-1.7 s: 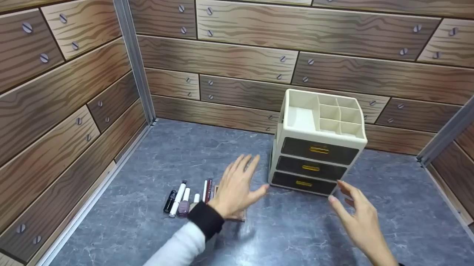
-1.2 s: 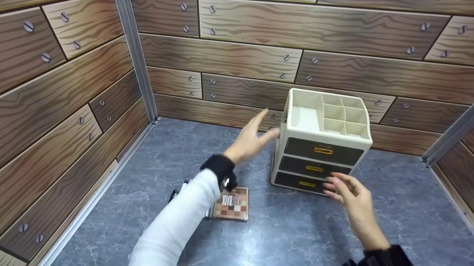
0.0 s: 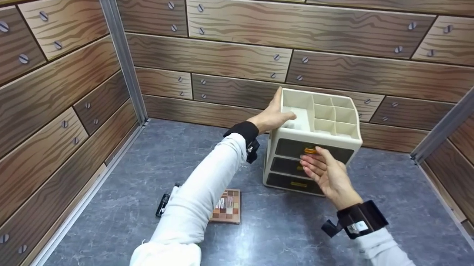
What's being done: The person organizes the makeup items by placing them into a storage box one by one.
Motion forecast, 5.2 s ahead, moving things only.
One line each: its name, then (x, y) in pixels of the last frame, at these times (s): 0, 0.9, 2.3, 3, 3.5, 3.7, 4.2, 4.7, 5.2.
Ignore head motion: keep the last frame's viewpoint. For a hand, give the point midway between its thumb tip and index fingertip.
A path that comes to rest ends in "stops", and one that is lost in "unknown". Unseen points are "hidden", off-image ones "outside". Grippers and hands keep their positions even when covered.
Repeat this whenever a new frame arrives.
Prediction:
smoky transparent drawer with gold handle: (314, 151) (314, 154) (315, 164) (318, 172) stops
right hand: (317, 154) (319, 161) (319, 177) (323, 192) stops

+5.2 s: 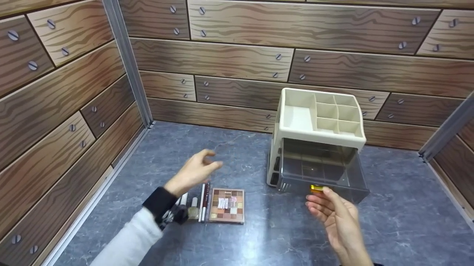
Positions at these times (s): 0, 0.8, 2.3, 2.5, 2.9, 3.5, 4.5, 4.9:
black lipstick tube: (168, 205) (168, 205) (171, 196) (178, 195) (194, 188) (224, 181) (256, 166) (266, 158)
left hand: (227, 161) (177, 198) (179, 200) (187, 198) (204, 190) (232, 183) (262, 164) (271, 154)

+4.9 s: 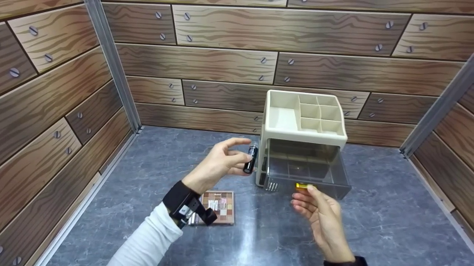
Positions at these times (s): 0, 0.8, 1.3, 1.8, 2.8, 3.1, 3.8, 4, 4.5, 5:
black lipstick tube: (251, 158) (271, 154) (288, 151) (301, 157) (309, 172) (307, 175) (316, 175) stops
left hand: (257, 154) (280, 150) (295, 147) (310, 154) (316, 170) (314, 173) (316, 174) (318, 170) (312, 156) (284, 148)

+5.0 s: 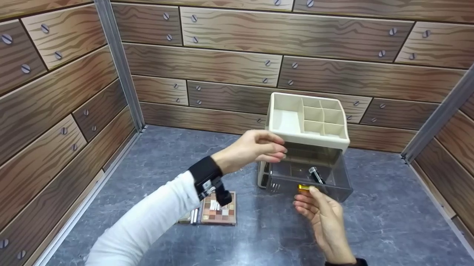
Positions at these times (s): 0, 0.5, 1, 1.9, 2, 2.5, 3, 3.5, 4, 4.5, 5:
white cosmetic tube with dark tip: hidden hidden hidden (166, 209) (166, 209) (166, 209) (166, 209) (167, 206) (165, 203) (172, 195) (188, 181)
left hand: (287, 150) (268, 149) (235, 165) (200, 181) (198, 183) (185, 194) (176, 205) (174, 207) (174, 205) (182, 193) (195, 174)

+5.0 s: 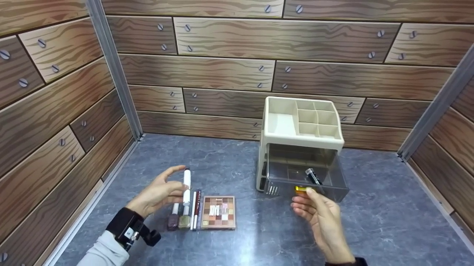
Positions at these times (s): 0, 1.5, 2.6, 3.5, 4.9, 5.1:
white cosmetic tube with dark tip: (187, 187) (233, 164) (277, 158) (292, 161) (299, 165) (302, 167)
left hand: (194, 180) (241, 156) (282, 149) (294, 152) (302, 159) (300, 162)

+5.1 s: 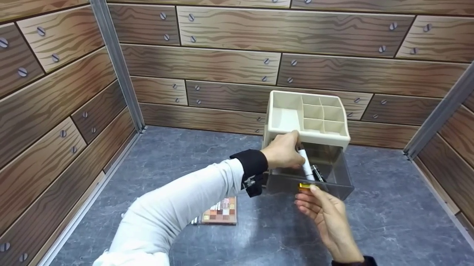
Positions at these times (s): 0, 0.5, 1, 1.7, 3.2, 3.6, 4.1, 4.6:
white cosmetic tube with dark tip: (306, 164) (316, 171) stops
left hand: (305, 159) (311, 166) (316, 166) (300, 147) (209, 163) (193, 187) (188, 204) (188, 206)

